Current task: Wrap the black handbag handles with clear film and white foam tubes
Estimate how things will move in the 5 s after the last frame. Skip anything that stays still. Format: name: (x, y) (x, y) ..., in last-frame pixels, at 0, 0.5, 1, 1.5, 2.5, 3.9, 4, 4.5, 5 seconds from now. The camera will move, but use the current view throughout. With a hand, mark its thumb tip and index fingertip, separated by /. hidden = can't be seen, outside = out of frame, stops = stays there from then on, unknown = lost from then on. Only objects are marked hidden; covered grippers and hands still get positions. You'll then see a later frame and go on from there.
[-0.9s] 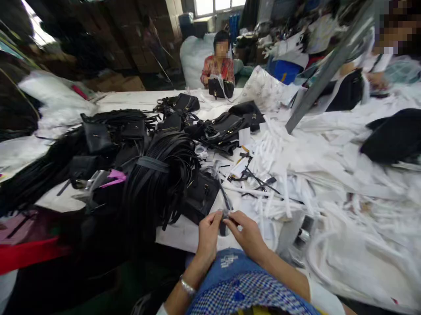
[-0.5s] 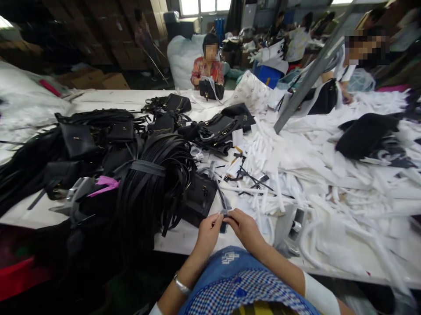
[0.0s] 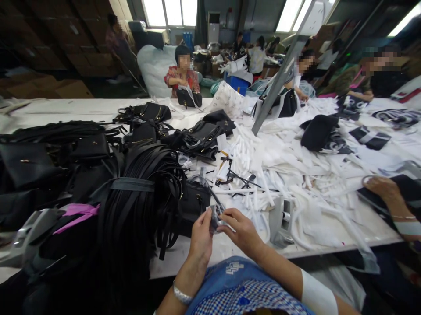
film-wrapped bag strap: (216, 217) (215, 218) (217, 215) (223, 211) (222, 189) (213, 176) (212, 175) (218, 175) (231, 159)
left hand: (212, 210)/(216, 208) (210, 214)/(214, 211) (218, 216)/(221, 215) (220, 211)/(219, 204) (219, 194)/(216, 186) (214, 182)/(213, 183) (212, 179)/(212, 179) (203, 183)/(206, 183) (189, 204)/(185, 203)
right hand: (221, 227)/(218, 218) (217, 227)/(216, 228) (225, 211)/(221, 215) (225, 213)/(223, 214) (224, 190)/(223, 195) (218, 177)/(214, 180) (215, 184)/(213, 176) (223, 178)/(221, 178) (237, 160)/(237, 163)

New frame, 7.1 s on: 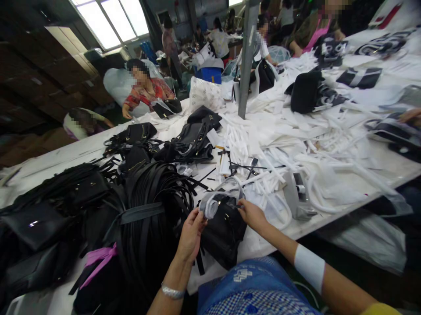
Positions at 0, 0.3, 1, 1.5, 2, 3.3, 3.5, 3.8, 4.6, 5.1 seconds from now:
black handbag with gold clasp: (222, 229) (221, 227) (221, 227) (221, 227) (221, 227) (221, 227) (221, 227) (220, 224) (207, 222) (210, 228)
film-wrapped bag strap: (209, 206) (217, 208) (220, 210) (220, 209) (219, 210) (222, 207) (221, 205) (216, 203) (188, 210) hidden
left hand: (203, 212)/(205, 208) (211, 221)/(212, 215) (214, 215)/(217, 219) (215, 217)/(215, 226) (213, 217)/(216, 217) (220, 210)/(219, 215) (218, 209)/(217, 211) (212, 205)/(212, 205) (183, 219)/(182, 217) unknown
right hand: (238, 210)/(236, 207) (218, 215)/(219, 227) (223, 230)/(214, 225) (223, 225)/(219, 224) (217, 227)/(214, 231) (226, 217)/(223, 212) (224, 214)/(221, 210) (227, 236)/(232, 216) (227, 201)/(224, 195) (224, 186)/(221, 186)

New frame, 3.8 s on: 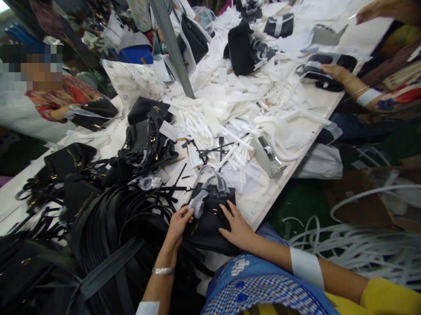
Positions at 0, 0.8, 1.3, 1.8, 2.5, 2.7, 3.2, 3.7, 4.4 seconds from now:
black handbag with gold clasp: (212, 219) (198, 227) (204, 232) stops
film-wrapped bag strap: (198, 204) (170, 229) hidden hidden (180, 225) (178, 227) (169, 224) (176, 226) (181, 228)
small white paper strip: hidden hidden hidden hidden (201, 194) (195, 208) (200, 245) (190, 229) (196, 220)
left hand: (195, 210)/(195, 208) (168, 243)/(167, 241) unknown
right hand: (222, 230)/(219, 208) (209, 196)/(204, 191) (201, 180)/(198, 180) (191, 180)/(191, 181) (210, 193)/(207, 192) (207, 207)/(205, 206) (210, 231)/(197, 235) (207, 217)/(197, 220) (200, 222)/(200, 226)

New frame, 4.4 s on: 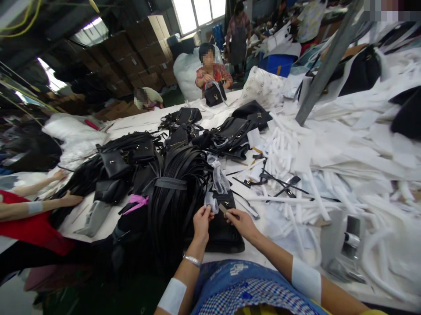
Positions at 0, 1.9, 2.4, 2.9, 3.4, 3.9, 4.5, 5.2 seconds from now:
film-wrapped bag strap: (211, 204) hidden (203, 204) stops
small white paper strip: (224, 210) hidden (197, 207) (199, 208) (200, 209) stops

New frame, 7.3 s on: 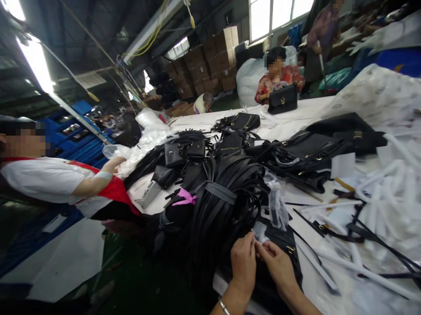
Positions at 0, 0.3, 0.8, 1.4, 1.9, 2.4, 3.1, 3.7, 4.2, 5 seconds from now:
film-wrapped bag strap: (260, 233) (261, 231) (262, 239) (269, 248) (267, 248) (267, 249) (261, 245) (258, 240) stops
small white paper strip: (256, 240) (259, 240) (262, 246) (282, 259) (281, 263) (282, 265) (265, 256) (255, 246) stops
left hand: (253, 246)/(257, 235) (255, 250)/(262, 238) (257, 247)/(256, 238) (257, 246)/(255, 242) (258, 249)/(255, 243) (258, 249)/(255, 244) (260, 251)/(257, 246) (258, 251)/(257, 246) (258, 252)/(257, 247) (255, 250)/(247, 237)
right hand: (257, 244)/(258, 250) (261, 243)/(257, 248) (265, 247)/(258, 247) (320, 283)/(312, 275) outside unknown

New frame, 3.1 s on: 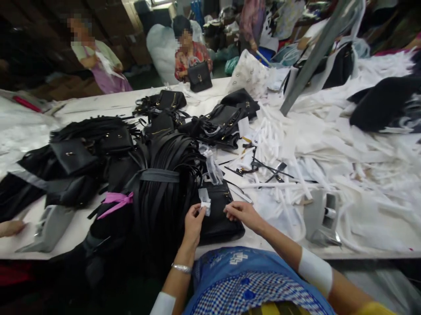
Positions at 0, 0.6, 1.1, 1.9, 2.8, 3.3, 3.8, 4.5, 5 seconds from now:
film-wrapped bag strap: (212, 166) (212, 166) (212, 166) (212, 166) (214, 169) (222, 197) (223, 196) (285, 169) (310, 181)
left hand: (206, 207)/(205, 205) (205, 207)/(204, 205) (205, 208)/(204, 205) (203, 209)/(196, 203) (194, 201)/(194, 195) (222, 194)/(223, 201) (226, 187)/(227, 187) (218, 196)/(220, 190) (223, 194)/(226, 192)
right hand: (228, 208)/(226, 214) (206, 205)/(210, 213) (210, 206)/(209, 210) (207, 208)/(207, 210) (209, 168)/(207, 165) (230, 223)/(225, 226) (240, 209)/(230, 204) (309, 176)/(280, 174) (349, 187)/(322, 189)

